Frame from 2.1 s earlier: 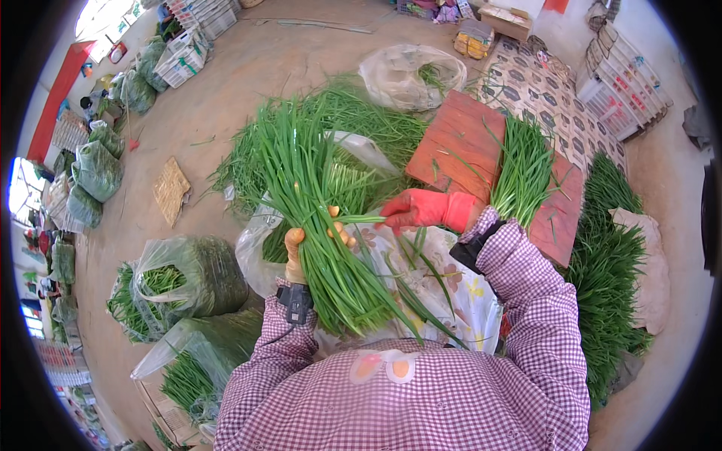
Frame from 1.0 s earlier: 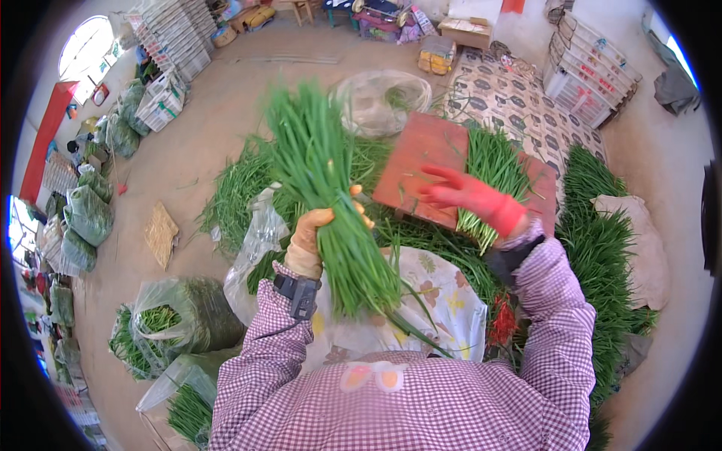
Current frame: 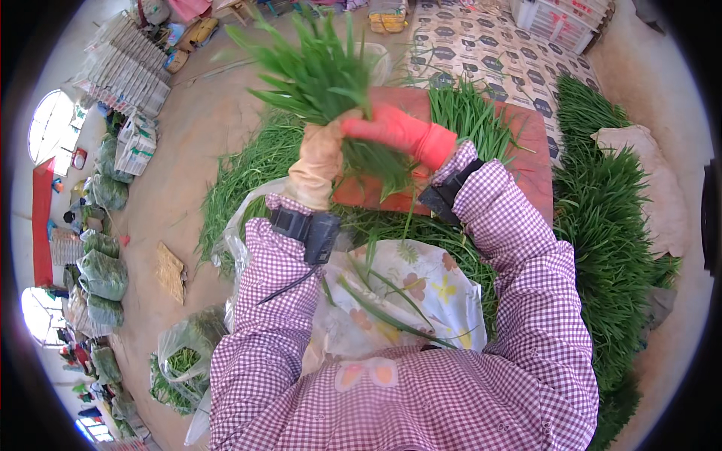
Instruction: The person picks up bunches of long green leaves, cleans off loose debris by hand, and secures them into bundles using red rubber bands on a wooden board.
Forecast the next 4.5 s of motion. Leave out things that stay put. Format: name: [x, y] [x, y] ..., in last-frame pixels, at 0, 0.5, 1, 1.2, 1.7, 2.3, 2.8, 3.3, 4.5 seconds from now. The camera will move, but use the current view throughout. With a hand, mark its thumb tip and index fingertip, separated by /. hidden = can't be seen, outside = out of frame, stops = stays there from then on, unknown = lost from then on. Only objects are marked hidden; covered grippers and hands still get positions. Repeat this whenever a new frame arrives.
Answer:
large bunch of long green leaves: [347, 118] [271, 253] [270, 303] [259, 305] [259, 311] [272, 288] [269, 289] [273, 286] [280, 281]
left hand: [353, 121]/[348, 93] [268, 244]/[255, 218] [209, 295]/[217, 300] [196, 304]/[204, 310] [195, 302]/[204, 315] [214, 293]/[217, 293] [221, 292]/[226, 289] [226, 295]/[230, 287] [249, 306]/[242, 297]
right hand: [343, 127]/[339, 104] [277, 272]/[265, 238] [386, 279]/[378, 259] [428, 254]/[431, 242] [374, 254]/[371, 250] [378, 232]/[363, 229] [318, 269]/[315, 273] [329, 290]/[312, 284] [354, 269]/[350, 261]

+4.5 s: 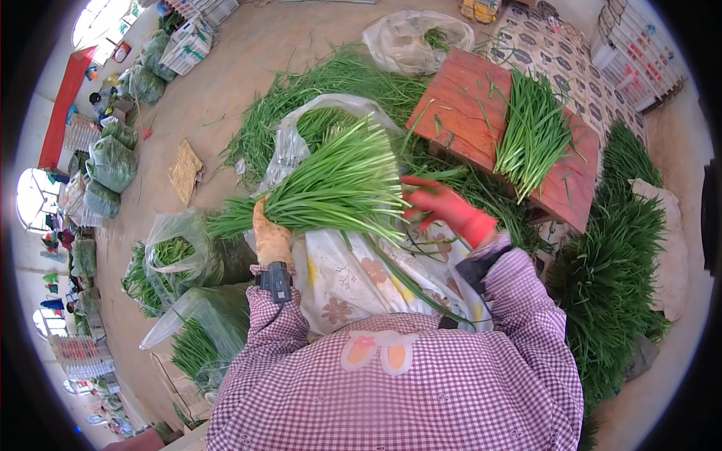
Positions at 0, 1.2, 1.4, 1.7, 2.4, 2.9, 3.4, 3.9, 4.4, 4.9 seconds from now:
large bunch of long green leaves: [316, 194] [306, 203] [306, 205] [305, 205] [308, 206] [302, 216] [298, 229] [301, 236] [309, 232] [333, 215]
left hand: [273, 209]/[269, 198] [239, 202]/[242, 204] [239, 203]/[243, 202] [251, 209]/[247, 199] [245, 205]/[249, 201] [229, 196]/[239, 208] [232, 206]/[232, 208] [232, 217]/[235, 214] [238, 202]/[242, 201] [262, 189]/[269, 181]
right hand: [413, 195]/[408, 188] [410, 165]/[403, 160] [403, 154]/[392, 143] [391, 219]/[386, 213] [419, 177]/[412, 175] [431, 208]/[432, 207] [424, 191]/[422, 195] [445, 206]/[449, 202] [334, 198]/[315, 165] [400, 198]/[386, 196]

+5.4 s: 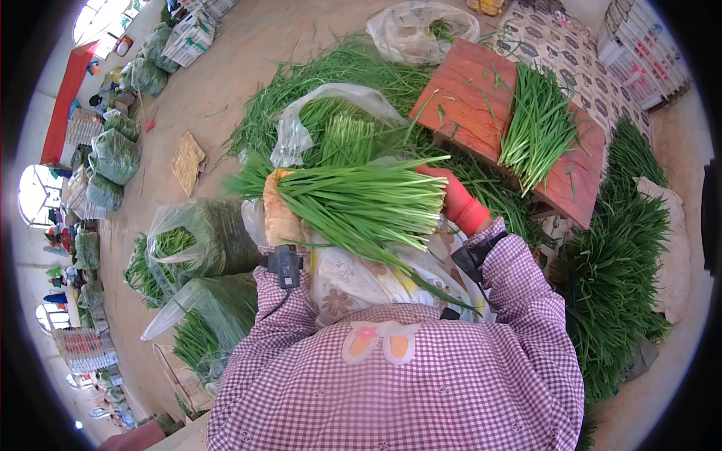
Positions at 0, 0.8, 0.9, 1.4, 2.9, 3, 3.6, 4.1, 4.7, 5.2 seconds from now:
large bunch of long green leaves: [338, 201] [312, 184] [312, 181] [297, 185] [285, 167] [298, 157] [465, 124] [502, 118] stops
left hand: [289, 176]/[293, 171] [270, 194]/[262, 181] [259, 195]/[259, 184] [278, 196]/[268, 185] [229, 120]/[239, 136] [262, 107]/[272, 114] [268, 73]/outside [353, 196]/[362, 205] [419, 169]/[420, 157] [432, 188]/[434, 184]
right hand: [424, 161]/[411, 175] [413, 171]/[410, 172] [421, 164]/[415, 170] [430, 170]/[419, 162] [442, 167]/[444, 97] [385, 180]/[382, 68] [487, 68]/[447, 22] [540, 58]/[513, 32] [528, 59]/[507, 32] [532, 60]/[511, 36]

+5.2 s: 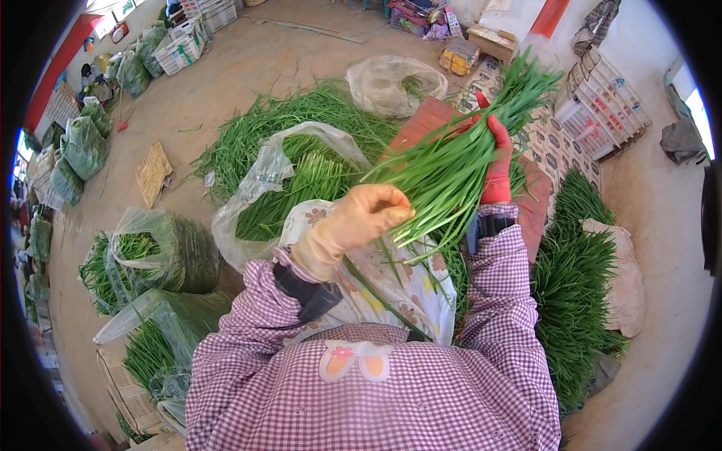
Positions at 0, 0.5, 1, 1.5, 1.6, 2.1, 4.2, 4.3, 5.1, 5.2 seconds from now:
large bunch of long green leaves: [460, 160] [471, 159] [469, 160] [483, 178] [479, 180] [451, 164] [388, 178] [388, 170] [505, 161] [492, 172]
left hand: [405, 214]/[406, 212] [379, 223]/[382, 212] [380, 197]/[376, 196] [377, 173]/[382, 157] [385, 188]/[403, 173] [408, 217]/[425, 193] [392, 251]/[399, 246] [394, 246]/[401, 243] [498, 203]/[492, 175] [486, 207]/[472, 180]
right hand: [493, 118]/[479, 97] [513, 126]/[504, 108] [512, 129]/[503, 105] [530, 141]/[500, 101] [527, 137]/[498, 99] [464, 114]/[445, 103] [376, 224]/[386, 194] [381, 217]/[388, 188] [503, 166]/[508, 163] [488, 173]/[507, 173]

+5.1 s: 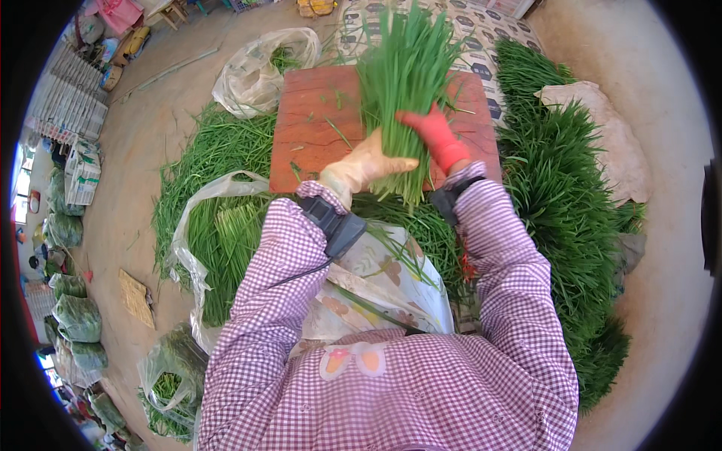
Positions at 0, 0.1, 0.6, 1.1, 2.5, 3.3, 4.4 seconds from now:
large bunch of long green leaves: [404, 101] [399, 116] [398, 117] [394, 116] [376, 116] [392, 116] [396, 111]
red rubber band: hidden hidden hidden [354, 143] [432, 136] [354, 149] [371, 126]
left hand: [417, 166]/[397, 127] [409, 168]/[381, 139] [399, 168]/[371, 140] [412, 156]/[365, 132] [397, 161]/[370, 134] [407, 168]/[361, 137] [364, 152]/[354, 140]
right hand: [404, 108]/[411, 96] [394, 121]/[419, 103] [380, 135]/[379, 112] [377, 126]/[371, 106] [400, 166]/[402, 163] [436, 149]/[430, 147] [379, 136]/[385, 136]

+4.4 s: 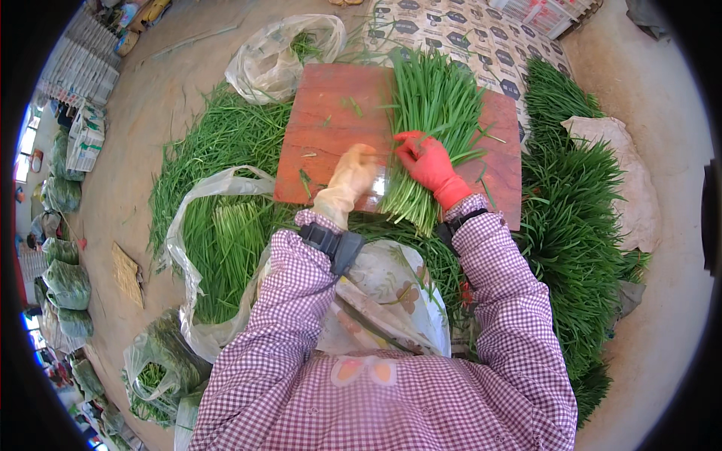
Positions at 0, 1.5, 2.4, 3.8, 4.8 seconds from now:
left hand: [387, 168]/[377, 152] [380, 155]/[377, 153] [386, 152]/[382, 140] [395, 158]/[387, 142] [394, 152]/[394, 144]

